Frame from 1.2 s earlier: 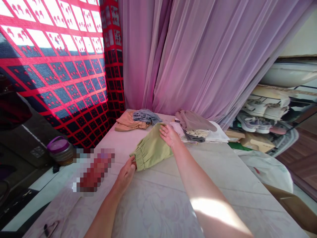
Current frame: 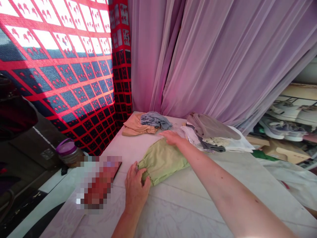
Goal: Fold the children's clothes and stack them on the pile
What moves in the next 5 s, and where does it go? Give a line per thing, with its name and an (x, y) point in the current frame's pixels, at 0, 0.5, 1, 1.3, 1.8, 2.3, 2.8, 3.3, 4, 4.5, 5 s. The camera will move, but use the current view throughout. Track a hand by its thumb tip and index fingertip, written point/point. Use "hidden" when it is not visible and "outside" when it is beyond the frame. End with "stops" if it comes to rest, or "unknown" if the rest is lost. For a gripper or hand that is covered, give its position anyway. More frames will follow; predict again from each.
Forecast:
light green children's shorts: (163, 161) (166, 161) (178, 157) (170, 169) (167, 185) (172, 183) (174, 182) (173, 181) (172, 181) stops
left hand: (145, 177)/(146, 170) (144, 176)/(137, 160) (148, 161)/(148, 155) (136, 164)/(142, 158) (126, 179)/(133, 173) (143, 159)/(143, 154) (145, 160)/(142, 150) (142, 158)/(142, 149) (158, 184)/(156, 171) (146, 178)/(145, 166) (147, 180)/(146, 167)
right hand: (168, 140)/(159, 135) (168, 139)/(165, 138) (194, 135)/(187, 134) (204, 183)/(194, 182) (199, 164)/(193, 162) (198, 158)/(195, 157) (195, 165)/(196, 157) (196, 170)/(195, 160) (185, 194)/(179, 185) (169, 161)/(164, 158) (150, 159)/(148, 156)

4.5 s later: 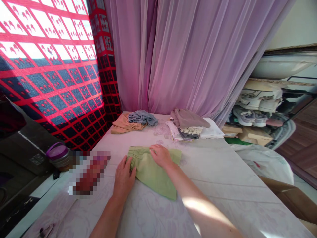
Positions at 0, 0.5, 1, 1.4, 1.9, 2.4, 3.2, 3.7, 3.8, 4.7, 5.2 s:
left hand: (133, 167)/(132, 158) (134, 169)/(133, 159) (134, 169)/(135, 161) (134, 170)/(135, 161) (134, 169)/(133, 160) (133, 170)/(132, 160) (133, 168)/(132, 159) (148, 156)/(149, 151) (149, 156)/(150, 151) stops
right hand: (151, 151)/(148, 150) (137, 152)/(135, 150) (140, 153)/(133, 154) (140, 153)/(135, 155) (133, 154)/(132, 148) (135, 156)/(133, 149) (168, 158)/(168, 152) (180, 154)/(179, 154) (180, 156)/(178, 155) (179, 151)/(176, 147) (165, 159)/(163, 156)

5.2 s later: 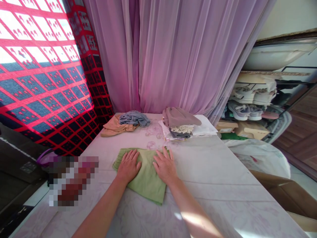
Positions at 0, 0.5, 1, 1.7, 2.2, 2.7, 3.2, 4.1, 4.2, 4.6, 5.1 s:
light green children's shorts: (146, 172) (146, 172) (146, 172) (146, 172) (146, 172) (146, 172) (149, 168) (152, 166) stops
left hand: (139, 161)/(140, 153) (140, 162)/(140, 153) (133, 160)/(133, 150) (133, 180)/(136, 175) (135, 183)/(134, 183) (119, 163)/(118, 157) (125, 152)/(124, 152) (141, 170)/(142, 161) stops
right hand: (154, 162)/(152, 158) (154, 163)/(156, 154) (156, 163)/(159, 154) (158, 200)/(156, 197) (157, 200)/(155, 204) (170, 159)/(171, 152) (173, 154)/(173, 153) (155, 193)/(154, 189) (157, 200)/(154, 192) (155, 204)/(153, 199) (155, 198)/(152, 197)

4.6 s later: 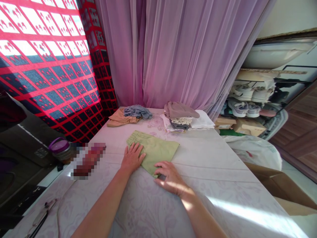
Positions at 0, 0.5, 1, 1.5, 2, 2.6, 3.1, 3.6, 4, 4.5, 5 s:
light green children's shorts: (153, 151) (153, 151) (153, 149) (153, 148) (153, 148) (151, 147) (157, 151) (161, 158) (161, 161) (153, 156) (151, 155)
left hand: (144, 154)/(143, 146) (144, 154)/(142, 147) (147, 171)/(153, 167) (153, 170)/(154, 168) (156, 168)/(156, 165) (152, 167)/(153, 167) (154, 166)/(154, 169) (158, 168)/(158, 169) (141, 143)/(137, 141) (133, 145)/(130, 144) (131, 146)/(130, 146)
right hand: (156, 180)/(154, 176) (155, 176)/(153, 175) (162, 175)/(155, 174) (161, 174)/(154, 165) (156, 166)/(156, 171) (171, 154)/(163, 150) (187, 147)/(181, 147) (187, 147)/(185, 146) (181, 151)/(183, 147) (175, 140)/(176, 134) (144, 150)/(148, 142)

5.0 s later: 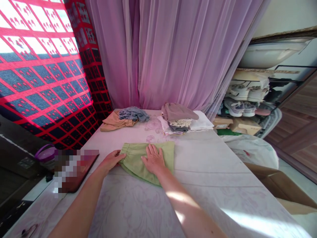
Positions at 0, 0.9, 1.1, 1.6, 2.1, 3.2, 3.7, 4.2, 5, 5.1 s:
light green children's shorts: (150, 161) (153, 162) (157, 166) (162, 164) (162, 165) (163, 166) (163, 167) (163, 168) (163, 168) (162, 165)
left hand: (128, 153)/(126, 153) (144, 149)/(142, 145) (159, 154)/(155, 147) (160, 162)/(160, 153) (163, 173)/(159, 158) (164, 173)/(160, 159) unknown
right hand: (142, 156)/(146, 146) (156, 152)/(151, 150) (169, 146)/(162, 147) (169, 157)/(173, 147) (165, 156)/(160, 148) (153, 145)/(153, 146) (155, 144)/(153, 145) (154, 145)/(153, 146) (157, 146)/(154, 144) (156, 142)/(153, 139)

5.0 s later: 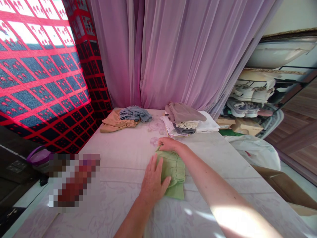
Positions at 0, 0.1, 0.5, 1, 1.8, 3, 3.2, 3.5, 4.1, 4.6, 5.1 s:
light green children's shorts: (170, 173) (169, 170) (148, 132) (155, 160) (150, 160) (146, 159) (146, 160) (147, 158) (151, 161) stops
left hand: (167, 176)/(161, 159) (159, 170)/(152, 154) (138, 148)/(143, 143) (150, 174)/(154, 171) (161, 165)/(163, 161) (157, 157)/(159, 156) (159, 160)/(160, 157) (159, 164)/(162, 159) (155, 164)/(152, 152) (159, 170)/(152, 152) (160, 173)/(152, 152)
right hand: (162, 149)/(158, 147) (162, 145)/(158, 142) (172, 130)/(167, 129) (181, 163)/(174, 161) (172, 160)/(168, 158) (164, 148)/(163, 150) (166, 149)/(165, 151) (169, 153)/(165, 149) (160, 154)/(154, 147) (156, 159)/(151, 150) (156, 159)/(151, 150)

